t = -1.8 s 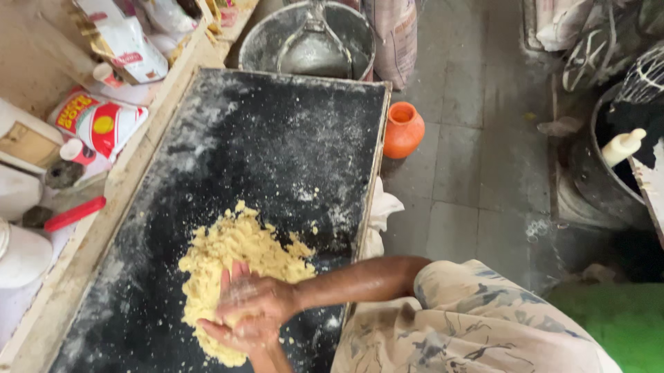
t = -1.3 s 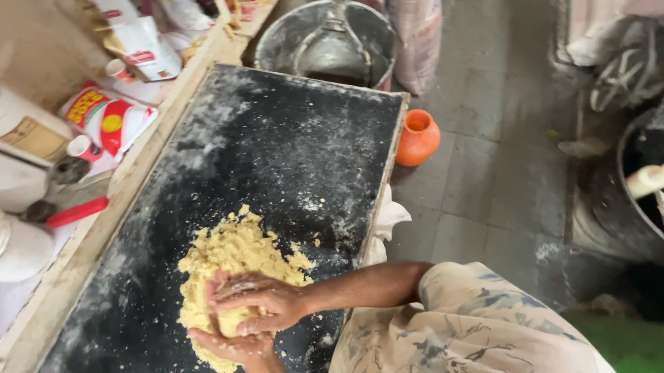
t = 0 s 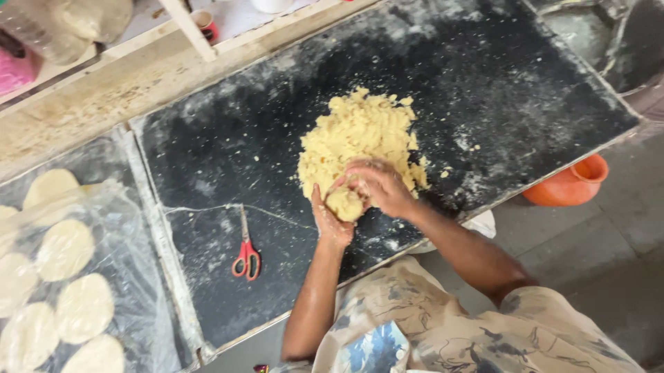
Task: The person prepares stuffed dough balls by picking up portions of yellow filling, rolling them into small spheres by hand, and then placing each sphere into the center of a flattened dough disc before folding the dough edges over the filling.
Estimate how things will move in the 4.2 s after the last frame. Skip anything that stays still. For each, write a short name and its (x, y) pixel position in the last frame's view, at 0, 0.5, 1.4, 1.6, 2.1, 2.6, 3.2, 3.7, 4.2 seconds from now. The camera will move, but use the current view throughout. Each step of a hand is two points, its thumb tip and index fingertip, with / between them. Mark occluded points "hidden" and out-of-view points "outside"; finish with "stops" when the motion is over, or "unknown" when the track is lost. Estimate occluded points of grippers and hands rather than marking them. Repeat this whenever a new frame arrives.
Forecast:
yellow filling ball: (344, 204) (345, 199) (379, 183) (383, 179) (346, 201) (279, 236) (209, 256) (109, 332) (115, 331)
clear plastic sheet: (83, 280) (83, 280) (83, 280) (83, 280) outside outside outside outside outside
left hand: (316, 186)/(345, 180) (314, 173)/(338, 157) (339, 179)/(345, 166) (326, 202)/(325, 195) (208, 327)/(183, 333) outside outside (27, 370)/outside outside
right hand: (363, 181)/(350, 177) (344, 203)/(338, 182) (366, 177)/(363, 179) (369, 186)/(368, 185) (345, 194)/(341, 192) (291, 218)/(287, 216) (237, 234)/(230, 232) (146, 298)/(144, 298) (154, 298)/(148, 298)

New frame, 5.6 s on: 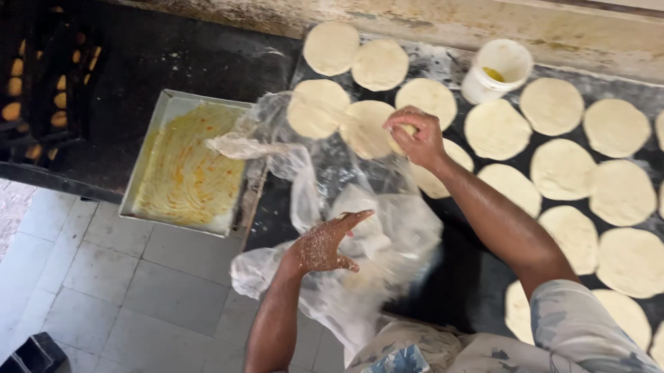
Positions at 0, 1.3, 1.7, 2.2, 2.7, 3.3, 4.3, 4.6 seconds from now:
yellow filling ball: (403, 135) hidden (293, 100) (310, 83) hidden hidden hidden hidden
clear plastic sheet: (337, 223) (326, 221) (325, 226) (364, 256) outside outside outside outside
left hand: (354, 269)/(369, 231) (320, 254)/(331, 218) (316, 254)/(327, 213) (383, 230)/(390, 197) outside outside outside outside
right hand: (394, 126)/(388, 123) (271, 96)/(275, 72) (288, 90)/(290, 62) (378, 309)/(401, 243) outside outside outside outside

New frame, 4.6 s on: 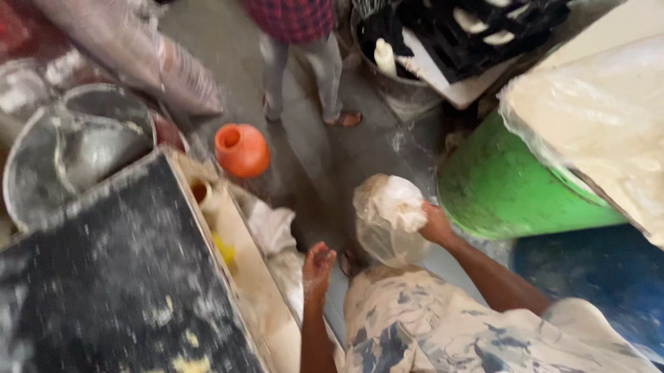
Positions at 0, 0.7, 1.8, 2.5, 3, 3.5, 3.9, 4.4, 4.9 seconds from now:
clear plastic sheet: (390, 218) (414, 68) (367, 81) (387, 62) (380, 56) (373, 35) (396, 42) (430, 4) hidden
left hand: (334, 255)/(325, 245) (285, 216)/(281, 208) (358, 137)/(354, 136) (324, 143)/(315, 132) (296, 134)/(306, 138) (312, 135)/(305, 130) (338, 170)/(329, 167) (357, 168)/(348, 167) (338, 260)/(328, 264)
right hand: (408, 219)/(404, 209) (433, 112)/(435, 97) (360, 130)/(356, 126) (378, 116)/(379, 104) (377, 104)/(381, 102) (374, 75)/(380, 60) (391, 76)/(397, 79) (347, 95)/(342, 91) (278, 256)/(248, 257)

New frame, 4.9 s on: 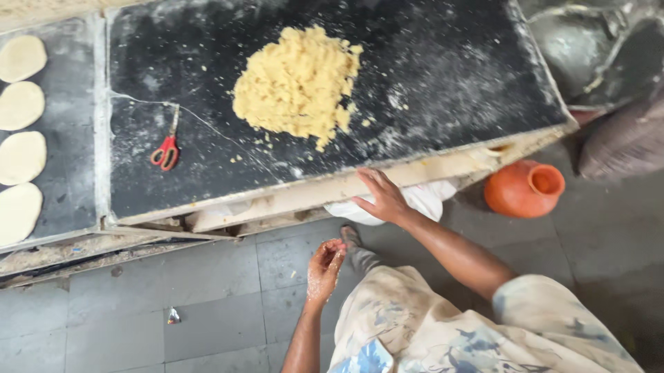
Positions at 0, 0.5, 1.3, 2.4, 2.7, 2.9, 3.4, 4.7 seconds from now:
yellow filling ball: hidden hidden (305, 143) (275, 112) (255, 125) (248, 121) (240, 120) (229, 137)
left hand: (342, 254)/(340, 244) (277, 219)/(276, 211) (254, 168)/(257, 162) (248, 111)/(267, 99) (247, 109)/(284, 103) (240, 104)/(270, 99) (256, 112)/(262, 109) (223, 123)/(253, 116)
right hand: (355, 199)/(360, 172) (302, 143)/(315, 112) (306, 160)/(309, 143) (300, 109)/(291, 96) (248, 126)/(249, 119) (256, 111)/(255, 113) (263, 127)/(251, 118) (221, 138)/(224, 133)

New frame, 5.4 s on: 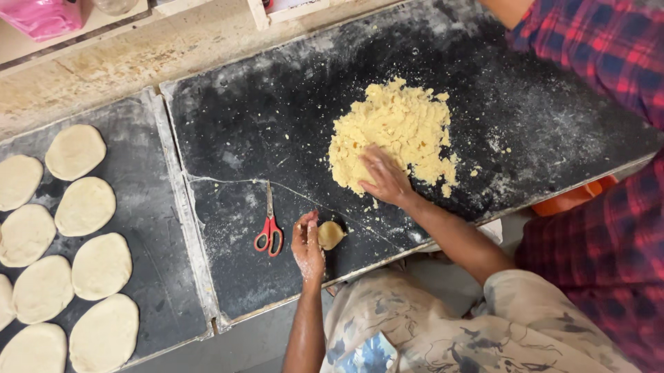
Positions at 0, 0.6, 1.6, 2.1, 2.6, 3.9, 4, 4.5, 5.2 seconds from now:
yellow filling ball: hidden (402, 194) (381, 192) (384, 193) (374, 192) (375, 209) (377, 213) (384, 218) (311, 298)
left hand: (311, 224)/(313, 216) (327, 216)/(329, 209) (349, 169)/(372, 169) (341, 170)/(382, 158) (356, 177)/(367, 166) (365, 188)/(367, 186) (368, 192)/(369, 192) (351, 197)/(381, 192) (281, 291)/(300, 283)
right hand: (360, 186)/(365, 156) (393, 201)/(400, 183) (376, 191)/(371, 184) (390, 196)/(382, 179) (386, 199)/(376, 174) (387, 204)/(376, 196) (387, 209)/(377, 202) (381, 209)/(373, 206) (320, 257)/(311, 240)

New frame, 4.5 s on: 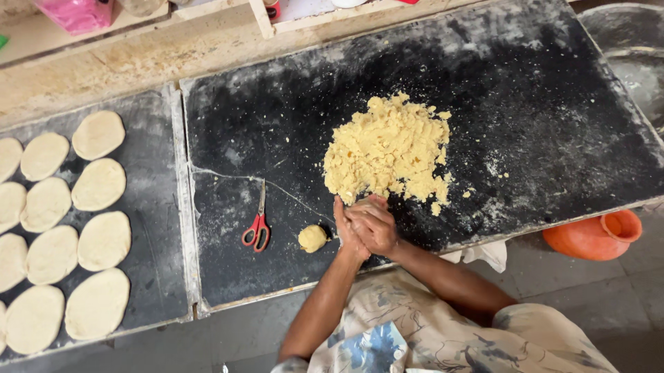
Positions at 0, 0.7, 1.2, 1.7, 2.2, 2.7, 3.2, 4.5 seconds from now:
yellow filling ball: (312, 238) (301, 239) (226, 255) (82, 301) outside outside outside outside
yellow filling ball: (363, 223) (268, 294) outside outside outside outside outside outside
left hand: (335, 198)/(367, 197) (254, 278)/(273, 273) outside outside outside outside outside outside
right hand: (360, 213)/(352, 209) (297, 251)/(291, 234) (222, 251)/(218, 249) (82, 301)/(80, 299) outside outside outside outside

